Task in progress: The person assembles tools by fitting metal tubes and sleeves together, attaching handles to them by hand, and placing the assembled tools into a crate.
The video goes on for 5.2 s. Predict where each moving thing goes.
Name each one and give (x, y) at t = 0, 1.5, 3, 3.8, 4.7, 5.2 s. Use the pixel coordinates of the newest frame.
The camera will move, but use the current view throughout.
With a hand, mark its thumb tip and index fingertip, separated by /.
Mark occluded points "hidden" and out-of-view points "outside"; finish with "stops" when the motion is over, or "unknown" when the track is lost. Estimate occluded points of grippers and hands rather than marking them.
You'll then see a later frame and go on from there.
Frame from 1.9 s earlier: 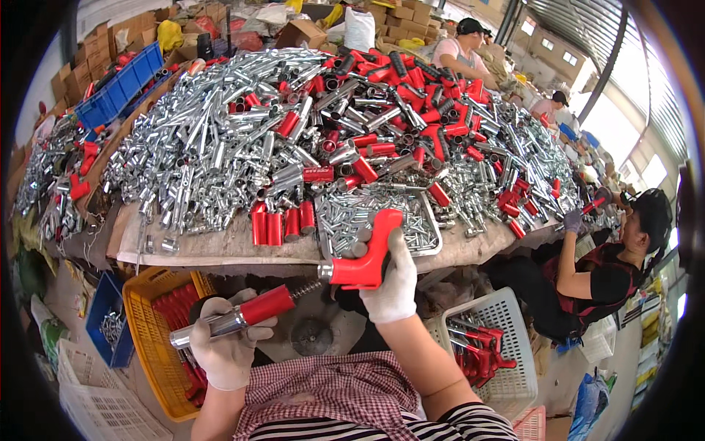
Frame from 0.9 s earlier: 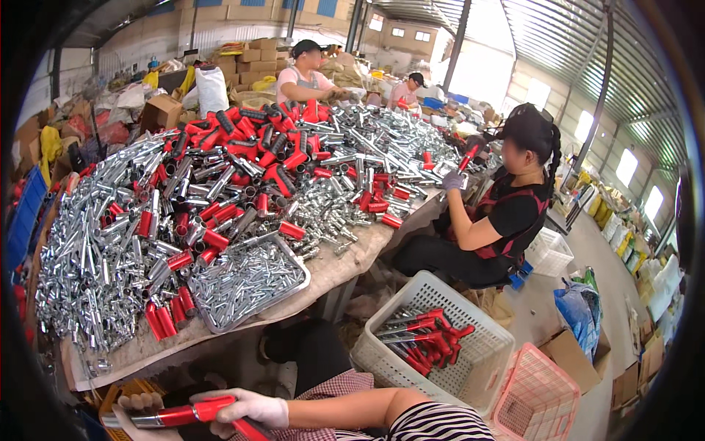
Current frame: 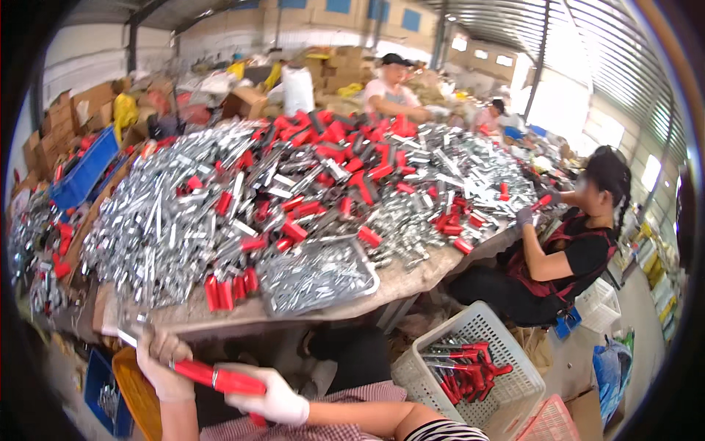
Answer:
red pistol-grip handle: (249, 387) (270, 439) (272, 384) (262, 389) outside (271, 415)
metal tube with red sleeve: (171, 359) (134, 365) (172, 356) (182, 356) (160, 380) (165, 369)
left hand: (142, 323)/(147, 345) (116, 388)/(150, 399) (138, 331)/(166, 325) (154, 319)/(159, 332) (156, 383)/(180, 393) (131, 354)/(142, 336)
right hand: (231, 393)/(218, 368) (262, 398)/(226, 409) (260, 392)/(245, 361) (252, 394)/(238, 367) (268, 400)/(247, 420) (251, 400)/(230, 388)

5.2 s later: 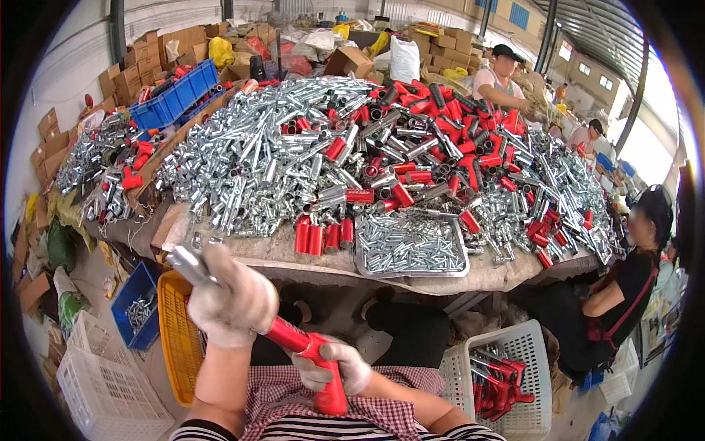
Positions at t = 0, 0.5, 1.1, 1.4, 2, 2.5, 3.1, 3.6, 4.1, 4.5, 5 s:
red pistol-grip handle: (327, 375) (360, 349) (341, 361) (337, 375) (341, 361) (371, 340) (331, 367) (341, 379) (370, 370) (410, 353) (421, 345)
metal tube with red sleeve: (242, 309) (284, 353) (277, 369) (272, 351) (307, 317) (300, 320) (298, 330) (316, 335) (373, 320) (353, 338) (341, 337)
stepped metal nozzle: hidden hidden hidden hidden hidden (262, 297) (269, 296) (297, 298) (374, 277) (313, 309) (303, 324)
short metal cap sleeve: (197, 239) (197, 239) (197, 239) (197, 239) (197, 239) (197, 239) (197, 241) (197, 242) (287, 301) (277, 289) (290, 320)
left hand: (203, 286)/(226, 267) (278, 363)/(283, 353) (279, 366)/(282, 362) (279, 354)/(280, 348) (252, 240)/(247, 235) (258, 282)/(264, 291) (226, 261)/(233, 240) (205, 251)/(197, 238) (284, 301)/(283, 299) (278, 293)/(276, 282) (303, 325)/(304, 318)
right hand: (315, 356)/(291, 338) (347, 349)/(348, 327) (333, 360)/(329, 339) (330, 384)/(313, 356) (300, 325)/(298, 316) (295, 334)/(299, 311) (304, 338)/(286, 345) (316, 345)/(304, 341) (371, 327)/(356, 320) (339, 346)/(343, 324) (331, 346)/(332, 323)

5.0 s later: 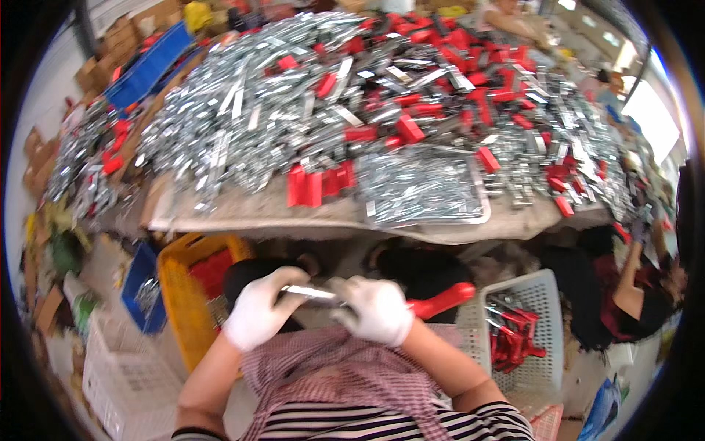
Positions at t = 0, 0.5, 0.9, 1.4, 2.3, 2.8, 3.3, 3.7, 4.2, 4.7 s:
red pistol-grip handle: (434, 303) (418, 312) (420, 309) (420, 306) hidden hidden hidden hidden hidden hidden
metal tube with red sleeve: (344, 301) (317, 318) (318, 313) (317, 314) (333, 299) hidden hidden hidden hidden hidden
stepped metal nozzle: (300, 291) (276, 307) (279, 305) (275, 308) (376, 264) hidden hidden hidden hidden hidden
short metal cap sleeve: (284, 290) hidden hidden hidden (393, 254) hidden hidden hidden hidden hidden
left hand: (299, 293)/(301, 284) (282, 317)/(282, 302) (280, 324)/(289, 309) (278, 318)/(278, 298) (290, 326)/(286, 306) (301, 330)/(297, 306) (307, 328)/(300, 301) (315, 332)/(307, 305) (331, 318)/(323, 296) (332, 317)/(326, 302)
right hand: (334, 312)/(332, 285) (313, 325)/(316, 308) (313, 326)/(316, 307) (313, 325)/(316, 306) (351, 273)/(336, 263) (327, 279)/(323, 280) (315, 317)/(315, 315) (318, 318)/(319, 317) (321, 296)/(319, 298) (320, 284)/(322, 279)

